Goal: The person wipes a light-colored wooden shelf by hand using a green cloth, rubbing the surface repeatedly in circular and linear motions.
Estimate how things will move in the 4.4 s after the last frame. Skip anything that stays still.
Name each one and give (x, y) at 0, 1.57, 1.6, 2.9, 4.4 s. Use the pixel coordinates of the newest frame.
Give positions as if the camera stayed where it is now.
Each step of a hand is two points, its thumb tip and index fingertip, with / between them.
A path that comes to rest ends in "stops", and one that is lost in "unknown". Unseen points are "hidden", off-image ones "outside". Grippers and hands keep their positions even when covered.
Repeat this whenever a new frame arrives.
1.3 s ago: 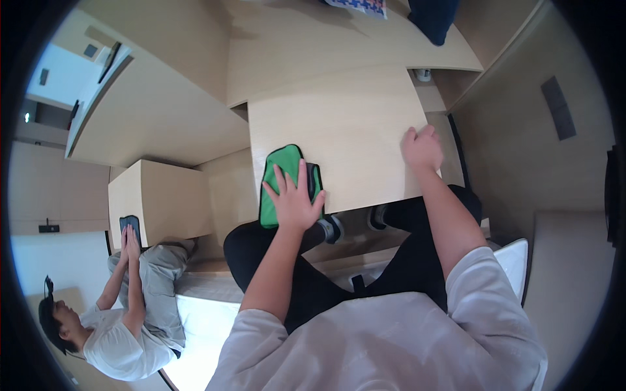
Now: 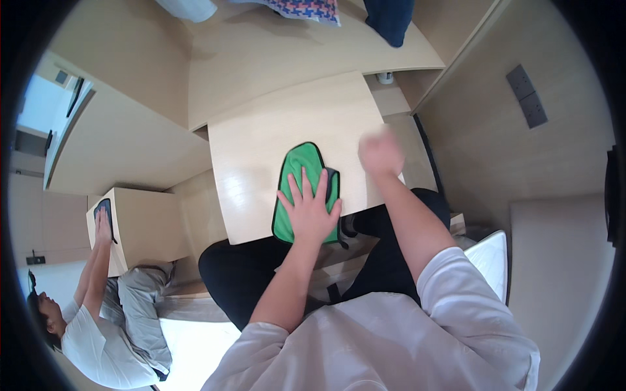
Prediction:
green cloth with black trim: (306, 192) (285, 153) (281, 161) (214, 128) (325, 128)
left hand: (338, 199)/(322, 168) (307, 134)/(299, 131) (301, 143)/(292, 142) (219, 106)/(212, 115) (234, 190)/(219, 191)
right hand: (369, 138)/(383, 140) (367, 135)/(386, 139) (370, 134)/(388, 138) (368, 150)/(389, 136) (313, 113)/(325, 108)

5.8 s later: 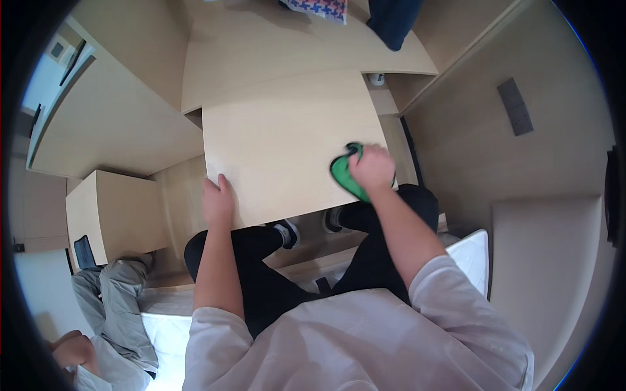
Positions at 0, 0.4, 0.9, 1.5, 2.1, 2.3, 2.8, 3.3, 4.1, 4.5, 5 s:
green cloth with black trim: (359, 173) (363, 107) (336, 101) (323, 198) (305, 109) (301, 94) (291, 195) (292, 189) (247, 122) (279, 207) (362, 151)
right hand: (355, 155)/(364, 155) (359, 87)/(369, 92) (330, 85)/(342, 87) (309, 194)/(318, 188) (296, 92)/(306, 93) (291, 79)/(302, 81) (278, 184)/(286, 178) (278, 179)/(285, 173) (234, 114)/(244, 112) (269, 200)/(275, 193) (357, 130)/(366, 131)

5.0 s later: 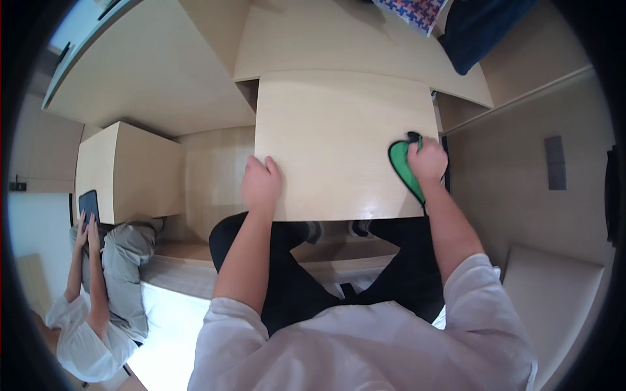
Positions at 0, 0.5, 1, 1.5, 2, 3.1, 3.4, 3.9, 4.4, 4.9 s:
green cloth with black trim: (412, 165) (309, 89) (284, 103) (419, 166) (401, 146) (340, 201) (373, 204) (314, 139) (277, 92) (283, 204)
left hand: (268, 159)/(258, 167) (271, 167)/(261, 175) (268, 167)/(258, 177) (267, 157)/(257, 165) (271, 157)/(261, 167) (265, 148)/(255, 146) (245, 152)/(256, 149) (272, 163)/(264, 163) (275, 163)/(255, 156) (245, 160)/(250, 161)
right hand: (412, 143)/(419, 146) (300, 72)/(310, 73) (276, 90)/(284, 88) (423, 146)/(429, 148) (399, 124)/(407, 128) (325, 189)/(334, 184) (362, 197)/(373, 193) (299, 120)/(312, 116) (259, 81)/(269, 75) (261, 197)/(269, 191)

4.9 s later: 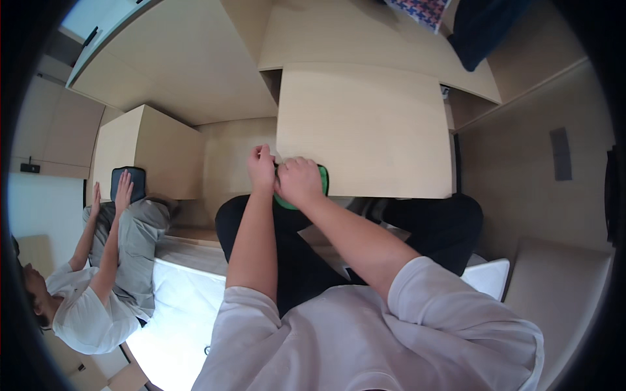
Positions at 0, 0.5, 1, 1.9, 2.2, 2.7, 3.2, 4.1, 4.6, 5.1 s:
green cloth with black trim: (301, 186) (350, 161) (354, 88) (326, 174) (330, 174) (309, 121) (288, 78) (314, 163) (302, 94) (303, 112)
left hand: (268, 144)/(272, 146) (293, 155)/(278, 157) (293, 154)/(282, 163) (296, 144)/(281, 138) (359, 184)/(357, 158) (333, 112)/(316, 91) (313, 64)/(295, 45) (345, 178)/(336, 150) (319, 73)/(299, 59) (327, 104)/(308, 83)
right hand: (280, 177)/(288, 173) (343, 141)/(353, 141) (347, 70)/(357, 72) (324, 170)/(334, 158) (400, 159)/(412, 141) (404, 157)/(426, 141) (401, 164)/(424, 146) (408, 155)/(427, 140) (407, 165)/(428, 148) (403, 161)/(424, 144)

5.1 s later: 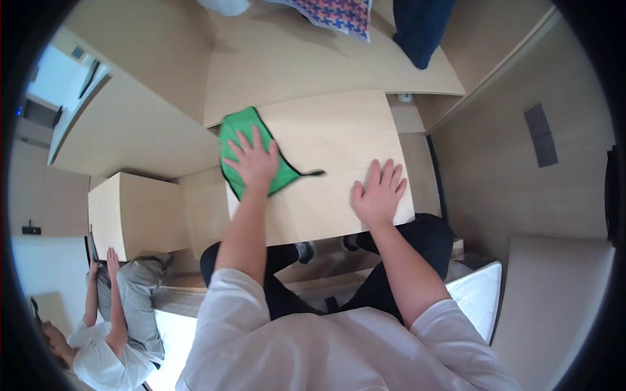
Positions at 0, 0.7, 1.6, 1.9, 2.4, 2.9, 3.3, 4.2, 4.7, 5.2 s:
green cloth with black trim: (253, 156) (272, 203) (250, 156) (264, 220) (271, 194) (262, 124) (285, 156) (319, 178) (323, 133) (344, 223)
left hand: (274, 143)/(253, 126) (295, 195)/(279, 170) (254, 138)/(236, 125) (279, 209)/(256, 194) (296, 182)/(279, 157) (278, 102)/(263, 89) (312, 148)/(296, 125) (347, 149)/(337, 125) (347, 108)/(335, 89) (367, 223)/(363, 192)
right hand: (359, 184)/(380, 161) (368, 179)/(383, 158) (364, 186)/(380, 162) (369, 176)/(384, 155) (366, 180)/(383, 159) (362, 189)/(379, 166) (362, 180)/(380, 159) (351, 174)/(375, 159) (341, 183)/(372, 160) (354, 211)/(360, 193)

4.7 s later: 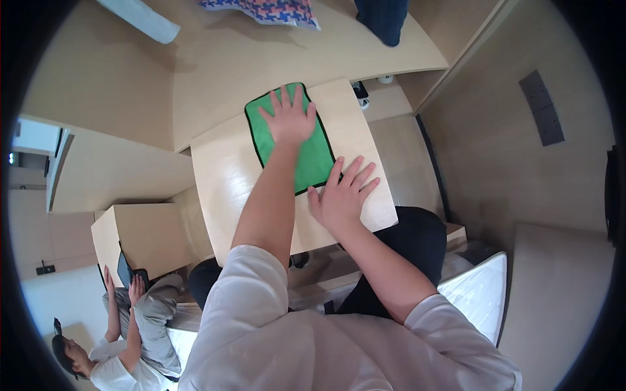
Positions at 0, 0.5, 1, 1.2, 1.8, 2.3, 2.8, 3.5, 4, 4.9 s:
green cloth with black trim: (291, 138) (323, 231) (320, 204) (334, 148) (353, 131) (347, 204) (342, 157) (370, 169) (349, 193) (309, 129)
left hand: (311, 106)/(296, 87) (350, 226)/(340, 195) (230, 207)/(207, 193) (238, 206)/(213, 193) (235, 205)/(210, 191) (232, 201)/(210, 190) (232, 210)/(210, 197) (233, 203)/(211, 189) (232, 203)/(212, 191) (236, 206)/(213, 192)
right hand: (314, 189)/(343, 159) (328, 220)/(334, 199) (300, 190)/(311, 157) (313, 130)/(330, 101) (340, 117)/(360, 95) (336, 205)/(363, 179) (336, 118)/(367, 101) (377, 158)/(392, 133) (334, 188)/(354, 159) (282, 116)/(299, 94)

